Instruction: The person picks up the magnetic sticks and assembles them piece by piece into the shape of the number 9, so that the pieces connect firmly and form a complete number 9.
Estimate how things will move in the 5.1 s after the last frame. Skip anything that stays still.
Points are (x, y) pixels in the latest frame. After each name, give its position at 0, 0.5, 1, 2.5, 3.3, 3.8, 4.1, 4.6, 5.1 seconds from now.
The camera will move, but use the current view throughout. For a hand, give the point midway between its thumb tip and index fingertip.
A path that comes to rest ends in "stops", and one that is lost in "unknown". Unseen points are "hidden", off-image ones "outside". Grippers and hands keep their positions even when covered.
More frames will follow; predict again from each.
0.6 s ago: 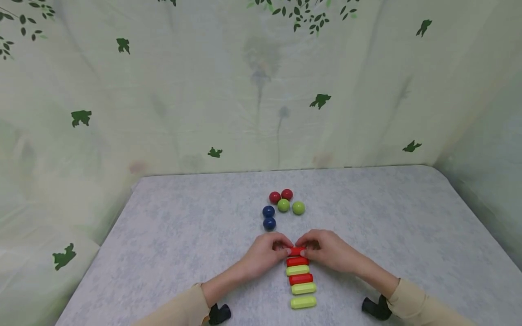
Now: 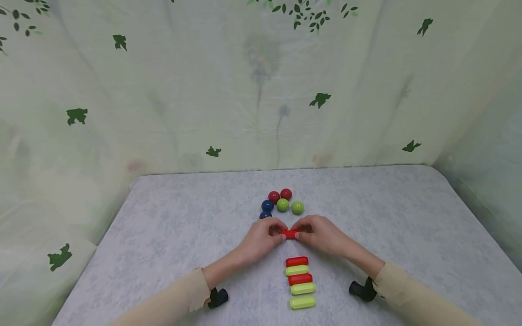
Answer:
red magnetic stick: (290, 235) (288, 226) (288, 223) (289, 220) (289, 220) (289, 220) (289, 220) (290, 216) (290, 216)
green magnetic ball: (298, 207) (298, 207) (298, 207) (304, 219) (304, 219) (304, 219) (306, 218) stops
green magnetic ball: (282, 205) (282, 205) (282, 205) (282, 205) (284, 205) (277, 209) (273, 213) stops
blue magnetic ball: (265, 216) (249, 201) stops
blue magnetic ball: (267, 206) (259, 191) stops
left hand: (279, 234) (276, 225) (276, 222) (272, 215) (278, 203) (270, 207) (266, 212) stops
right hand: (285, 234) (282, 226) (294, 208) (293, 220) (294, 220) (294, 220) (295, 218) stops

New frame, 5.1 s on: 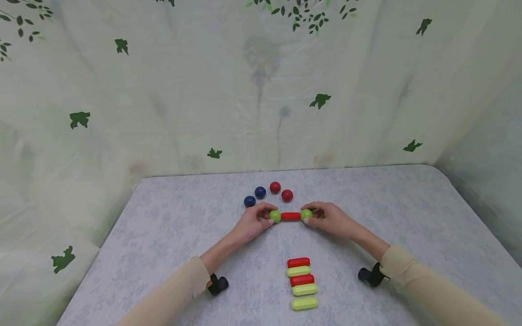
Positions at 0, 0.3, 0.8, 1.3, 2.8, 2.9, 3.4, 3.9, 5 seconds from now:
red magnetic stick: (299, 263) (299, 263) (299, 263) (299, 262) (274, 230) stops
blue magnetic ball: (250, 202) (250, 202) (250, 202) (250, 202) (250, 202) (250, 202) (250, 202) (250, 202) (256, 215)
left hand: (268, 215) (268, 215) (282, 241) (295, 262) (265, 225) (264, 224) (263, 226) (243, 208) (251, 215)

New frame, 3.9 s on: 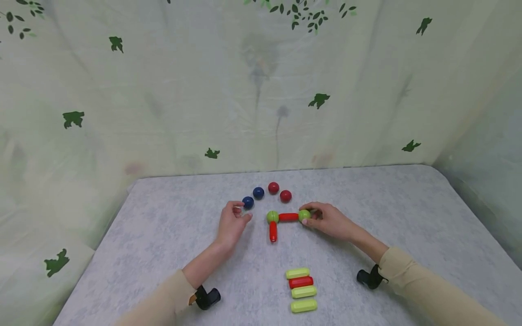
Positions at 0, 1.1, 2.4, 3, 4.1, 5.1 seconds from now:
yellow magnetic stick: (298, 273) (298, 273) (298, 273) (298, 273) (297, 262) (291, 250)
blue magnetic ball: (247, 203) (254, 216) (273, 249) stops
left hand: (241, 209) (249, 216) (269, 249) stops
right hand: (294, 217) (294, 217) (295, 215) (297, 248) (287, 262) (289, 248)

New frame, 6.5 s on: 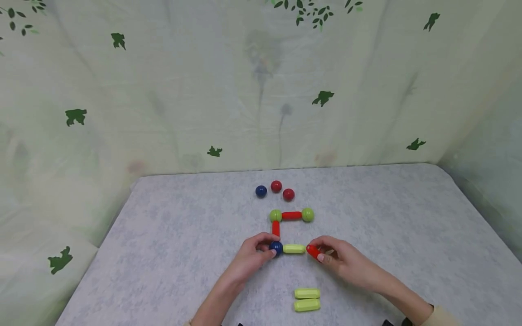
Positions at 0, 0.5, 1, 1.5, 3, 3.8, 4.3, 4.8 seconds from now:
red magnetic stick: (315, 253) (313, 234) stops
red magnetic ball: (288, 195) (288, 195) (288, 195) (288, 195) (290, 193) (308, 211) (316, 243) (313, 250)
right hand: (303, 252) (305, 230) (304, 226) (310, 219) (280, 193) (299, 212) (306, 244) (302, 252)

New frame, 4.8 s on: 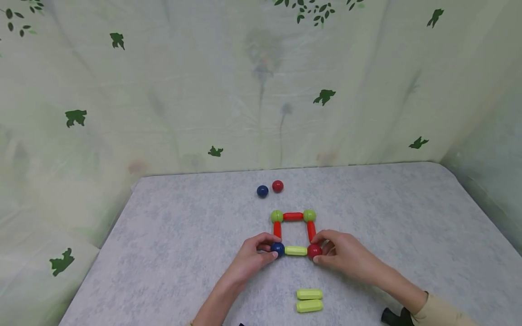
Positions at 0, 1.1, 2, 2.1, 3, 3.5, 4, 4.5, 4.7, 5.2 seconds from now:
yellow magnetic stick: (309, 294) (309, 294) (309, 294) (309, 294) (309, 294) (310, 294) (315, 286) (318, 270) stops
right hand: (304, 253) (304, 230) (305, 230) (305, 231) (312, 256) (298, 291) (300, 285) (309, 266) (309, 264) (313, 260)

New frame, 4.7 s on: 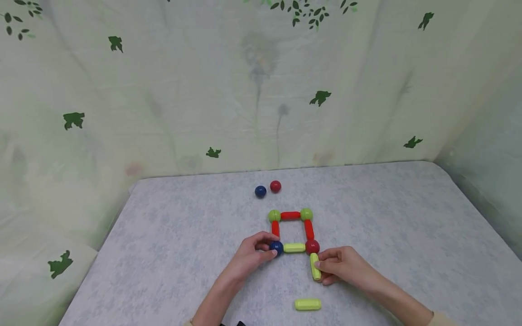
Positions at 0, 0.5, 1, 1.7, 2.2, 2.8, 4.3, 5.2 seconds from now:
red magnetic ball: (276, 187) (276, 187) (276, 187) (276, 187) (276, 187) (288, 186) (328, 282) (321, 287)
right hand: (307, 263) (310, 258) (312, 209) (278, 185) (267, 187) (279, 187) (315, 285) (306, 287)

